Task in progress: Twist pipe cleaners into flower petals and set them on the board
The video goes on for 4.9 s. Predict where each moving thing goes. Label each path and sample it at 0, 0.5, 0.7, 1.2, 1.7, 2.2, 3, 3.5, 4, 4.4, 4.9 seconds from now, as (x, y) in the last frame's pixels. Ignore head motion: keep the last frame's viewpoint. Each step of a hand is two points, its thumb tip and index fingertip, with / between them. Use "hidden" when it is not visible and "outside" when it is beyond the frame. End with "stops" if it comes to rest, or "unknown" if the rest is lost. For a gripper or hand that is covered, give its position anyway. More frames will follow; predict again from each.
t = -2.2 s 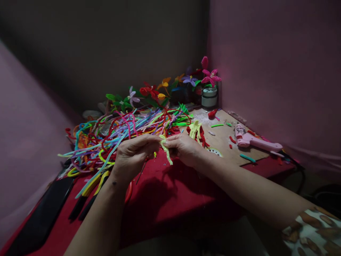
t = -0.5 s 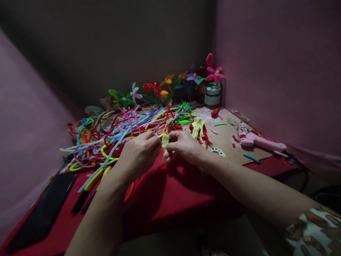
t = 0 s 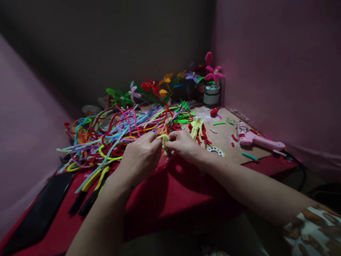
left hand: (162, 147)/(159, 150) (162, 150)/(164, 151) (165, 151)/(167, 152) (166, 148)/(172, 147) (166, 145)/(167, 140) (164, 139)/(162, 129) (171, 154)/(170, 143) (172, 157)/(169, 146) (169, 140)/(167, 144) stops
right hand: (167, 148)/(166, 147) (165, 149)/(169, 150) (164, 150)/(169, 149) (161, 142)/(168, 143) (164, 145)/(165, 146) (163, 137)/(165, 140) (166, 137)/(168, 139) (166, 137)/(170, 139) (165, 135)/(171, 138) (165, 135)/(168, 138) (164, 135)/(168, 137)

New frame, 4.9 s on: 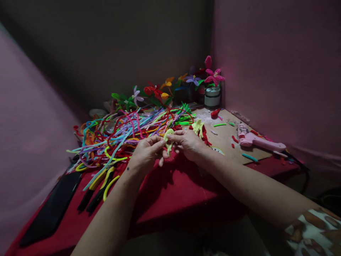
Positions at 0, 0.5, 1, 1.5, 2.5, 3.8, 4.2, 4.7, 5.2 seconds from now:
left hand: (169, 141)/(168, 145) (165, 139)/(162, 141) (168, 141)/(165, 143) (169, 142)/(166, 145) (167, 141)/(169, 137) (164, 145)/(165, 144) (170, 150)/(169, 154) (167, 144)/(170, 142) (171, 146)/(167, 151)
right hand: (165, 137)/(168, 139) (164, 144)/(165, 141) (169, 133)/(174, 133) (170, 138)/(171, 137) (168, 137)/(171, 138) (169, 132)/(172, 133) (168, 132)/(170, 135) (170, 130)/(172, 134) (166, 134)/(171, 138)

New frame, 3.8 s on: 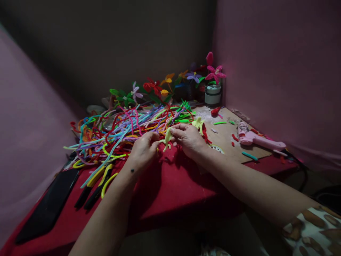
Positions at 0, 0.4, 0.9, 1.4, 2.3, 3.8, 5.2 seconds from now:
pale yellow pipe cleaner petal: (168, 137) (169, 138) (170, 137) (167, 139) (162, 144) stops
left hand: (164, 142)/(164, 141) (169, 147)/(168, 151) (167, 141)/(170, 139) (171, 144)/(167, 148) (161, 136)/(162, 137) (159, 136)/(159, 142) (161, 136)/(162, 135)
right hand: (169, 129)/(172, 130) (168, 129)/(170, 132) (170, 127)/(172, 131) (165, 131)/(171, 136) (158, 141)/(160, 147) (157, 143)/(163, 150) (162, 147)/(167, 150)

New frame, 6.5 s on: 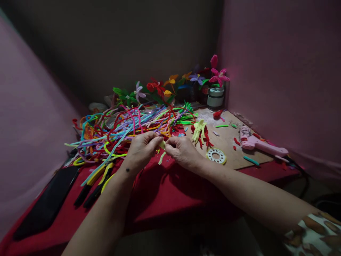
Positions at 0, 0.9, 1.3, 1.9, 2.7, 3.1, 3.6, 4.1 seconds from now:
pale yellow pipe cleaner petal: (163, 146) (162, 147) (163, 145) (161, 152) (163, 145) (163, 143) (167, 136) (170, 132)
right hand: (166, 146)/(170, 155) (162, 146)/(166, 153) (162, 149)/(166, 154) (161, 152)/(167, 157) (161, 149)/(166, 156) (160, 145)/(166, 152) (164, 141)/(167, 142) (167, 137)/(168, 136)

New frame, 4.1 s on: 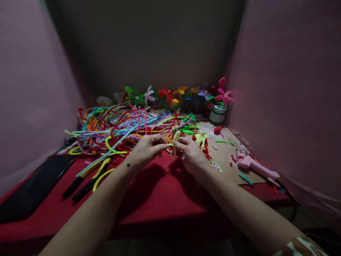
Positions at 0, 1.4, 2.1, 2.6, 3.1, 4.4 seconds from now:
right hand: (172, 142)/(172, 142) (175, 141)/(177, 143) (179, 138)/(182, 142) (178, 138)/(184, 140) (175, 140)/(176, 142) (173, 146)/(175, 147)

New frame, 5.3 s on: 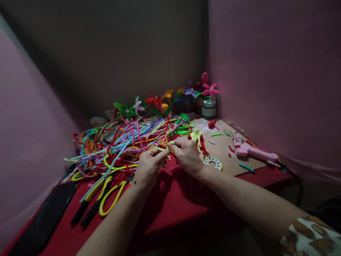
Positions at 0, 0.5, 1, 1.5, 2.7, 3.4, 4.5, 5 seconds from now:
pale yellow pipe cleaner petal: (169, 146) (168, 146) (169, 148) (171, 146) (173, 148) (169, 149) (188, 128) (195, 137)
left hand: (169, 151)/(167, 158) (167, 151)/(166, 157) (168, 152)/(167, 154) (164, 151)/(167, 153) (167, 156)/(166, 161) (165, 157)/(168, 159) (187, 135)/(184, 146) (88, 180)/(91, 172)
right hand: (169, 144)/(171, 153) (166, 147)/(169, 151) (167, 153)/(168, 157) (168, 151)/(169, 154) (169, 153)/(176, 156) (169, 152)/(167, 155) (167, 204)/(172, 207) (167, 207)/(172, 208)

